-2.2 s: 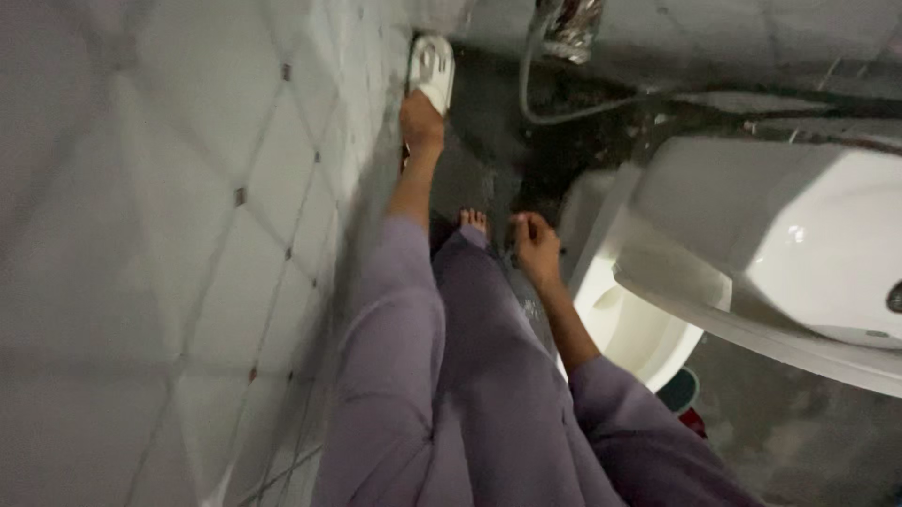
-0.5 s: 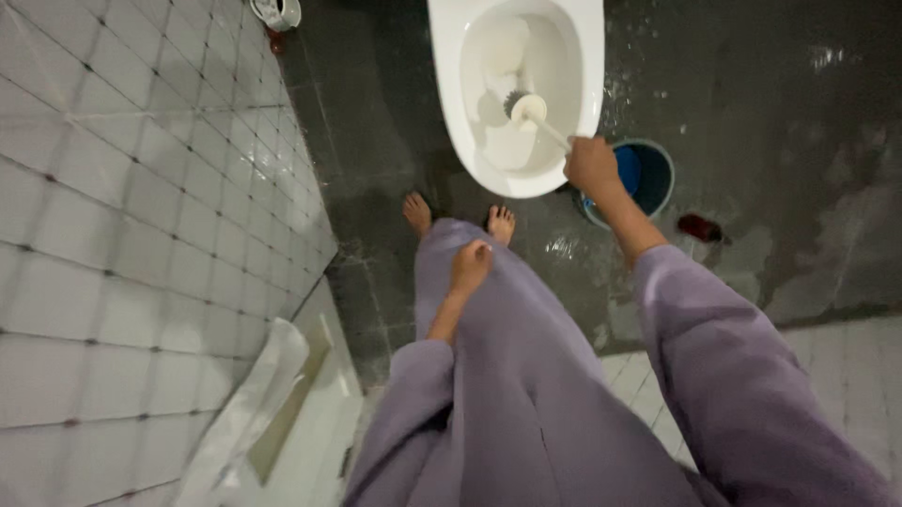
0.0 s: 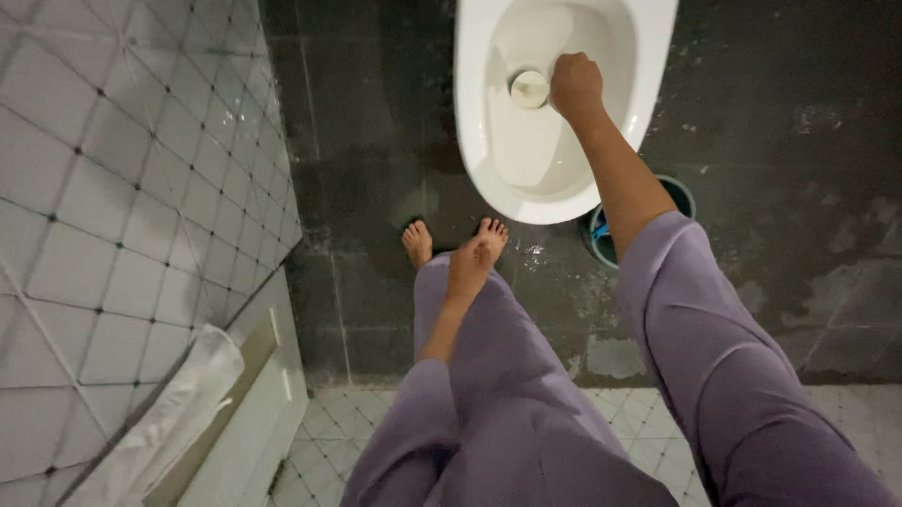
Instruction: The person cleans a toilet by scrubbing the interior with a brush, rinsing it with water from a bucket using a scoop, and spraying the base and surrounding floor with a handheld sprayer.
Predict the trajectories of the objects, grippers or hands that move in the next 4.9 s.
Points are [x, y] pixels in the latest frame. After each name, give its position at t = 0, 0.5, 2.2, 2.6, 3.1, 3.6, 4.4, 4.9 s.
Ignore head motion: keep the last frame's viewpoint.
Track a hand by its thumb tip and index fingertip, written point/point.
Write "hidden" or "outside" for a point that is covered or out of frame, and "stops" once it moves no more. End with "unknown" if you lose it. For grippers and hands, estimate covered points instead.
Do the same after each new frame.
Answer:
white toilet brush: [533, 89] hidden [528, 46] [528, 35] [529, 41] [544, 68] [513, 75] [518, 68]
left hand: [487, 246]/[485, 239] [539, 101]/[535, 86] unknown

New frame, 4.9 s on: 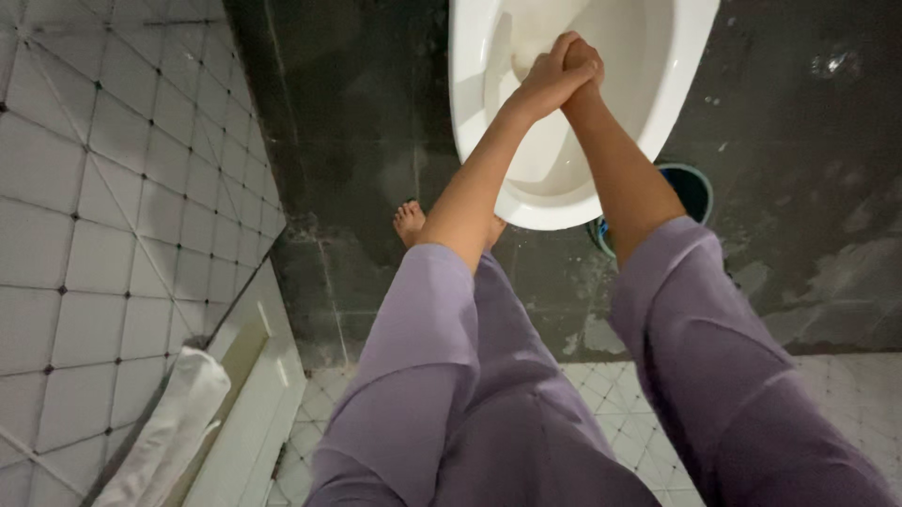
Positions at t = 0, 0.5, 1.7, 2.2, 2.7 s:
white toilet brush: [524, 62] [515, 63] [527, 55] [531, 41] [512, 48]
left hand: [597, 65]/[579, 31] [597, 57]/[569, 15] [576, 54]/[558, 31] [518, 47]/[515, 13] [511, 46]/outside
right hand: [556, 60]/[564, 57] [544, 57]/[555, 58] [533, 48]/[544, 49] [514, 35]/[524, 37] [503, 22]/[522, 25]

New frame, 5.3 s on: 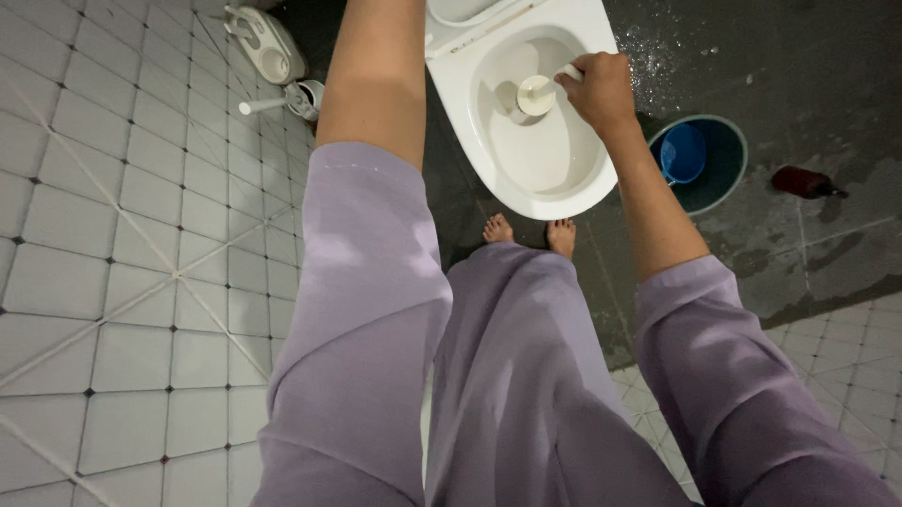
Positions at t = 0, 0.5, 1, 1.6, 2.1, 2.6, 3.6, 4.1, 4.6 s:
white toilet brush: [547, 89] [548, 83] [546, 98] [549, 136] [536, 190] [488, 160] [557, 228] [512, 138] [573, 226]
right hand: [558, 77]/[568, 69] [557, 77]/[567, 69] [564, 79]/[572, 77] [591, 182]/[595, 161] [604, 228]/[602, 211] [551, 199]/[546, 183] [596, 287]/[597, 299] [515, 204]/[521, 204] [594, 298]/[587, 300]

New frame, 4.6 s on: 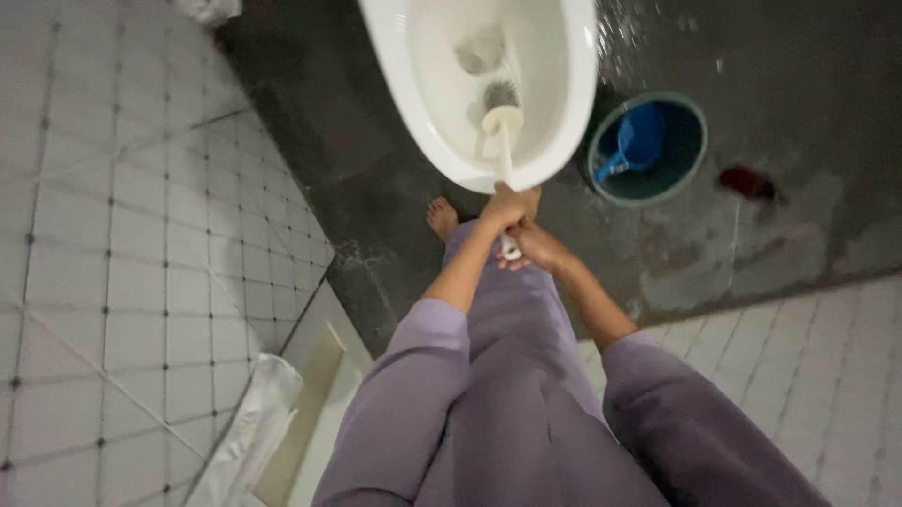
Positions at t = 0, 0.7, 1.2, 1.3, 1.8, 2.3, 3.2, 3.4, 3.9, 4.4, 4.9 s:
white toilet brush: [505, 148] [530, 122] [503, 92] [509, 86] [481, 180] [473, 190] [512, 169] [515, 120] [426, 135] [505, 145] [468, 86]
blue plastic water scoop: [638, 139] [696, 115] [667, 116] [658, 126] [682, 163] [574, 208] [567, 150] [586, 119] [621, 143] [655, 178] [650, 125]
left hand: [509, 189]/[492, 189] [530, 189]/[500, 141] [498, 131]/[476, 127] [509, 129]/[490, 129] [471, 212]/[456, 213] [470, 222]/[456, 220] [517, 209]/[515, 203] [522, 167]/[518, 154] [427, 173]/[422, 172] [496, 168]/[482, 172] [469, 121]/[458, 114]
right hand: [509, 224]/[502, 228] [633, 145]/[635, 150] [626, 171]/[653, 150] [613, 176]/[639, 154] [648, 224]/[646, 232] [564, 272]/[572, 271] [573, 223]/[589, 210] [587, 204]/[600, 201] [587, 226]/[599, 228] [626, 213]/[622, 216] [614, 148]/[610, 160]

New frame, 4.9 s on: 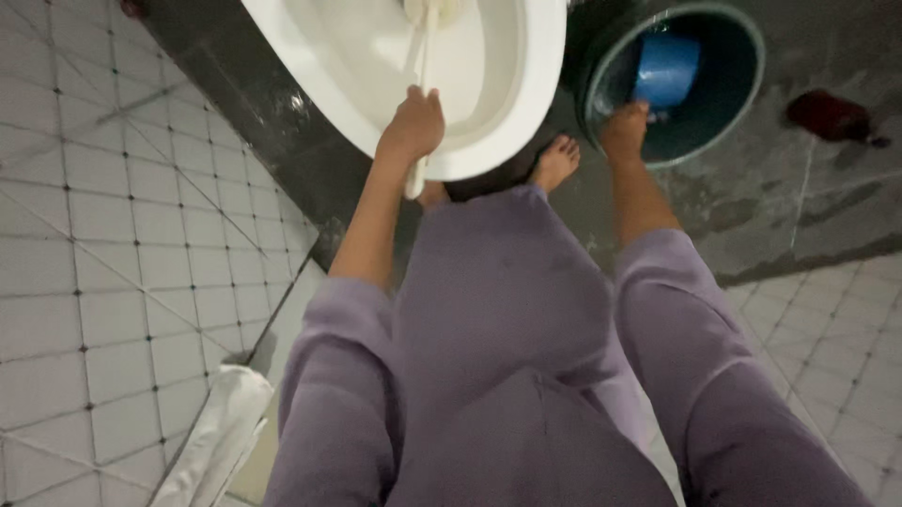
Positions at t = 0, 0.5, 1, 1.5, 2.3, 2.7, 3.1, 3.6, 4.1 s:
white toilet brush: [426, 54] [456, 203] [523, 197] [547, 185] [511, 150] [416, 54] [470, 94] [525, 199] [536, 235]
blue plastic water scoop: [664, 70] [627, 180] [698, 325] [696, 295] [799, 80] [708, 156] [713, 104] [713, 165] [725, 407]
left hand: [432, 99]/[420, 90] [458, 236]/[440, 218] [524, 223]/[510, 229] [558, 210]/[552, 212] [496, 189]/[484, 188] [405, 109]/[393, 97] [474, 138]/[459, 139] [524, 248]/[503, 238] [536, 248]/[541, 270]
right hand: [625, 100]/[622, 114] [639, 213]/[637, 221] [654, 315]/[661, 311] [648, 288]/[662, 282] [693, 188]/[707, 187] [677, 185]/[690, 186] [675, 132]/[691, 127] [700, 185]/[701, 179] [664, 360]/[675, 360]

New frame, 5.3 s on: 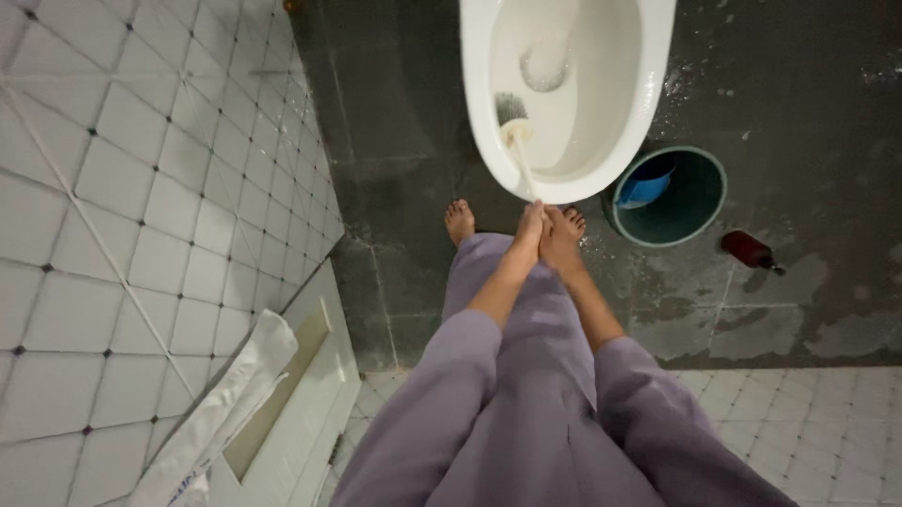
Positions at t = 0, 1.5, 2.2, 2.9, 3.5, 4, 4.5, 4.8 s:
white toilet brush: [523, 158] [492, 71] [510, 65] [558, 81] [572, 144] [608, 85] [586, 128] [601, 131]
left hand: [544, 186]/[552, 195] [523, 106]/[514, 110] [537, 117]/[523, 115] [563, 141]/[547, 127] [566, 184]/[552, 162] [577, 153]/[574, 148] [583, 174]/[581, 168] [518, 213]/[521, 210]
right hand: [543, 220]/[547, 209] [520, 154]/[519, 130] [531, 151]/[530, 122] [530, 175]/[556, 149] [552, 192]/[535, 182] [578, 130]/[559, 121] [562, 178]/[552, 179] [619, 166]/[622, 164]

